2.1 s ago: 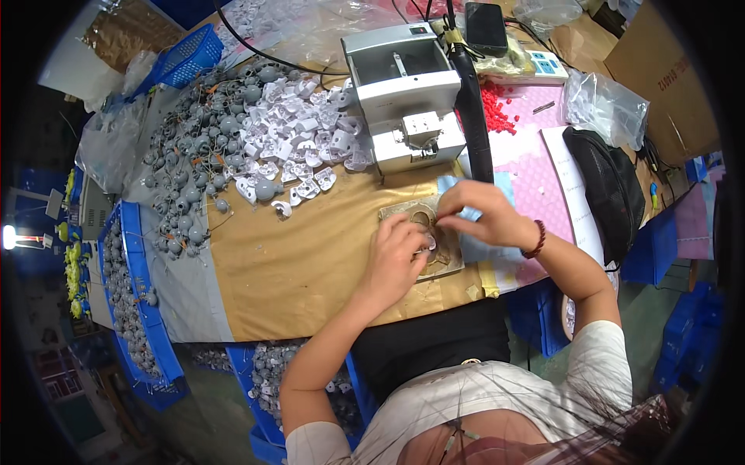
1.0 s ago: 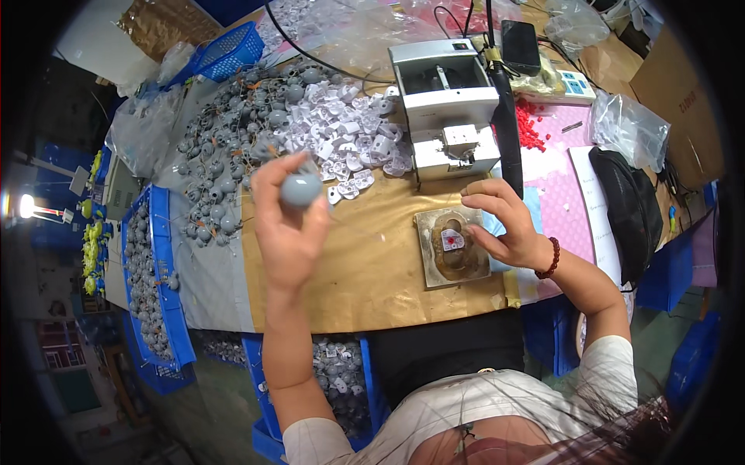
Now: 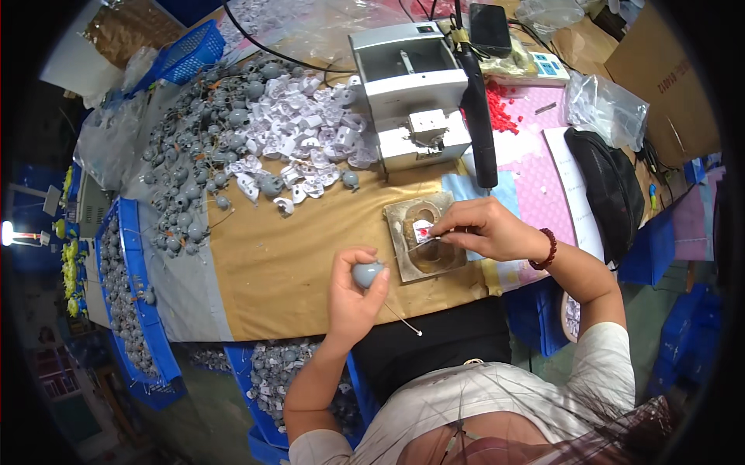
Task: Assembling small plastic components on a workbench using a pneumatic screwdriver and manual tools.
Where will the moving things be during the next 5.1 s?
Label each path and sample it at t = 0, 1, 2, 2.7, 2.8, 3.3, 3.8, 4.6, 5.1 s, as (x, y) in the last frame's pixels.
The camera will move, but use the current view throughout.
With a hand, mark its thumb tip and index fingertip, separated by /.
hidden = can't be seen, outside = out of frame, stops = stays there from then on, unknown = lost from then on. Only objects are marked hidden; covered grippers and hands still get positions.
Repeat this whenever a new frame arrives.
black powered screwdriver: (477, 116) (477, 116) (477, 116) (477, 116) (477, 116) (477, 116) (478, 114) (427, 49) (456, 136)
gray ball part with string: (368, 274) (407, 289) (474, 222) (463, 200) (451, 206) (425, 218) (427, 217) (425, 218) hidden
left hand: (387, 276)/(370, 258) (417, 291)/(414, 278) (415, 261)/(422, 233) (419, 260)/(422, 234) (419, 260)/(422, 234) (417, 251)/(418, 236) (425, 240)/(421, 217) (424, 238)/(420, 218) (424, 239)/(417, 223)
right hand: (446, 242)/(437, 235) (441, 251)/(422, 233) (484, 220)/(472, 195) (462, 210)/(448, 196) (454, 217)/(442, 206) (423, 233)/(432, 201) (470, 124)/(485, 97) (386, 78)/(399, 44) (406, 207)/(412, 132)

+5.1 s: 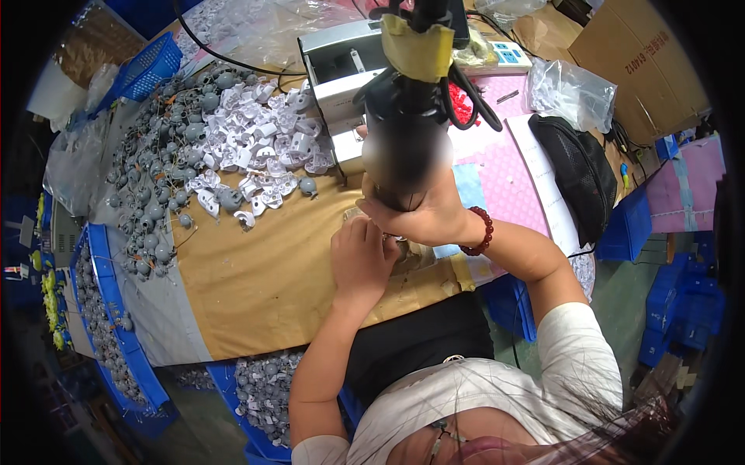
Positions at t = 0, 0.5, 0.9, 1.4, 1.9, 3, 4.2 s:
black powered screwdriver: (407, 134) (418, 138) (429, 149) (416, 174) (415, 206) (433, 107) (433, 107)
left hand: (388, 241)/(379, 226) (387, 243)/(379, 229) (385, 244)/(379, 235) (392, 246)/(384, 226) (393, 238)/(385, 220) (388, 243)/(380, 225) (290, 200)/(285, 185)
right hand: (362, 212)/(361, 133) (369, 210)/(366, 134) (374, 211)/(370, 133) (370, 226)/(360, 167) (373, 250)/(360, 210) (378, 188)/(382, 190) (482, 125)/(481, 117)

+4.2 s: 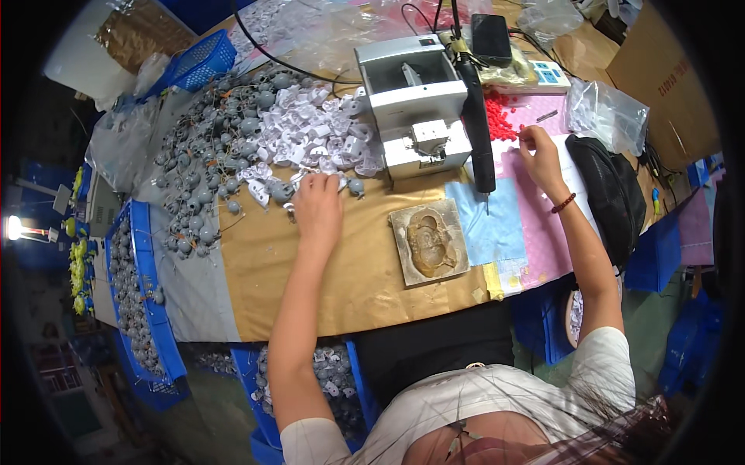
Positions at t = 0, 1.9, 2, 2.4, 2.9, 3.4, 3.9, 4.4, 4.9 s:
gray ball part with string: (279, 189) hidden hidden hidden (403, 273) (410, 279) (475, 234) (446, 209) (428, 226)
small red plastic insert: (518, 134) hidden hidden (426, 238) (426, 238) hidden hidden hidden hidden
left hand: (337, 199)/(334, 184) (299, 184)/(298, 178) (300, 183)/(299, 178) (334, 190)/(330, 188) (420, 275)/(414, 261) (417, 279)/(416, 262) (422, 262)/(426, 237) (419, 261)/(426, 241) (420, 258)/(423, 244)
right hand: (521, 143)/(521, 136) (438, 247)/(431, 237) (437, 248)/(431, 236) (432, 225)/(425, 196) (448, 242)/(437, 233) (449, 259)/(428, 242) (480, 242)/(468, 226) (452, 221)/(440, 196) (435, 235)/(424, 212)

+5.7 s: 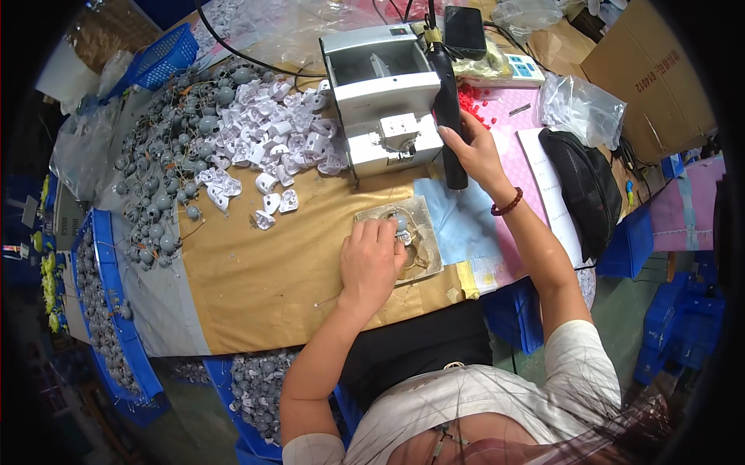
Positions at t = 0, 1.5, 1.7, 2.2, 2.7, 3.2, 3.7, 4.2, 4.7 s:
black powered screwdriver: (447, 116) (433, 151) (434, 156) (440, 203) (433, 205) (450, 121) stops
gray ball part with string: (399, 222) hidden hidden hidden hidden (401, 232) (401, 231) (299, 406) hidden
left hand: (397, 245)/(394, 226) (396, 245)/(390, 233) (396, 246)/(390, 232) (401, 249)/(392, 232) (400, 246)/(394, 226) (395, 251)/(390, 232) (396, 250)/(391, 231) (301, 408)/(304, 386) (276, 236)/(265, 217)
right hand: (439, 134)/(453, 108) (380, 224)/(384, 146) (385, 218)/(384, 143) (386, 235)/(382, 190) (386, 242)/(378, 213) (449, 186)/(443, 160) (394, 187)/(391, 190) (470, 148)/(461, 148) (495, 121)/(493, 121)

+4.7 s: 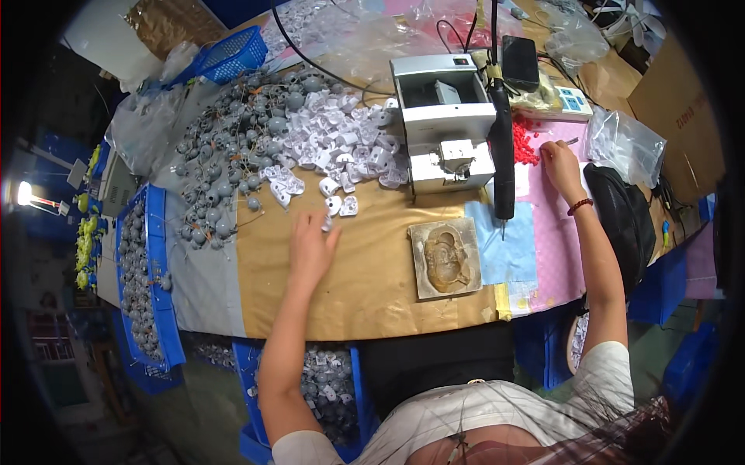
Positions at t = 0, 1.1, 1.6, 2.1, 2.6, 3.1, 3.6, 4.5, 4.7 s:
gray ball part with string: hidden hidden hidden (241, 199) (434, 321) (405, 300) (425, 293) (482, 236) (488, 241)
white plastic housing: (326, 223) hidden (438, 252) (440, 250) (440, 250) (440, 250) (441, 250) stops
small red plastic insert: (540, 152) (463, 238) (454, 245) (446, 252) hidden hidden hidden hidden hidden
left hand: (331, 235)/(324, 216) (448, 271)/(453, 254) (306, 230)/(293, 213) (254, 205)/(242, 189) (436, 336)/(450, 329) (426, 302)/(415, 270) (436, 295)/(434, 278) (431, 280)/(443, 252) (437, 280)/(444, 253)
right hand: (545, 151)/(544, 150) (470, 241)/(469, 235) (454, 266)/(447, 255) (461, 253)/(458, 233) (400, 280)/(386, 273) (455, 264)/(443, 248) (460, 269)/(444, 253) (504, 240)/(491, 224) (495, 254)/(486, 240)

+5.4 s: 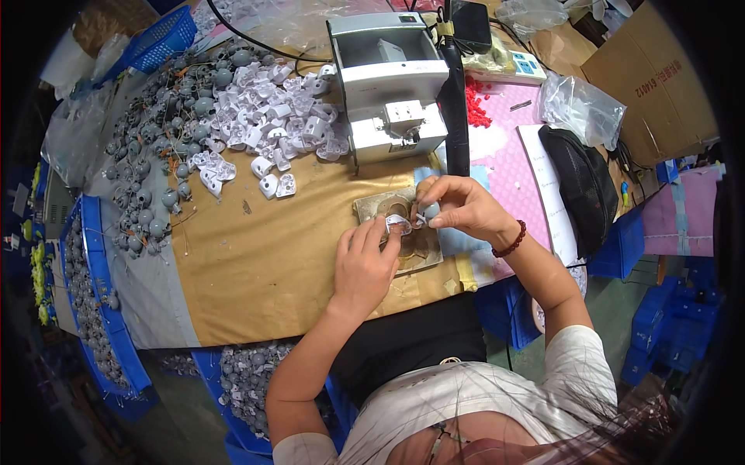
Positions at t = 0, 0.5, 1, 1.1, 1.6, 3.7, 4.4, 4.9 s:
black powered screwdriver: (455, 113) (455, 113) (454, 110) (456, 110) (453, 45) (472, 105) (455, 111) (455, 111)
gray ball part with string: (430, 210) (399, 214) (399, 211) (398, 211) (398, 212) (403, 217) (403, 218) (308, 409)
left hand: (391, 256)/(395, 230) (389, 249)/(393, 232) (395, 234)/(393, 214) (394, 233)/(392, 213) (395, 233)/(393, 211) (398, 236)/(393, 216) (396, 234)/(391, 215) (311, 416)/(308, 398)
right hand: (430, 227)/(420, 197) (404, 225)/(398, 199) (438, 133)/(454, 106) (441, 129)/(455, 107) (393, 56)/(417, 37) (459, 131)/(472, 105) (400, 171)/(397, 174) (487, 121)/(486, 111)

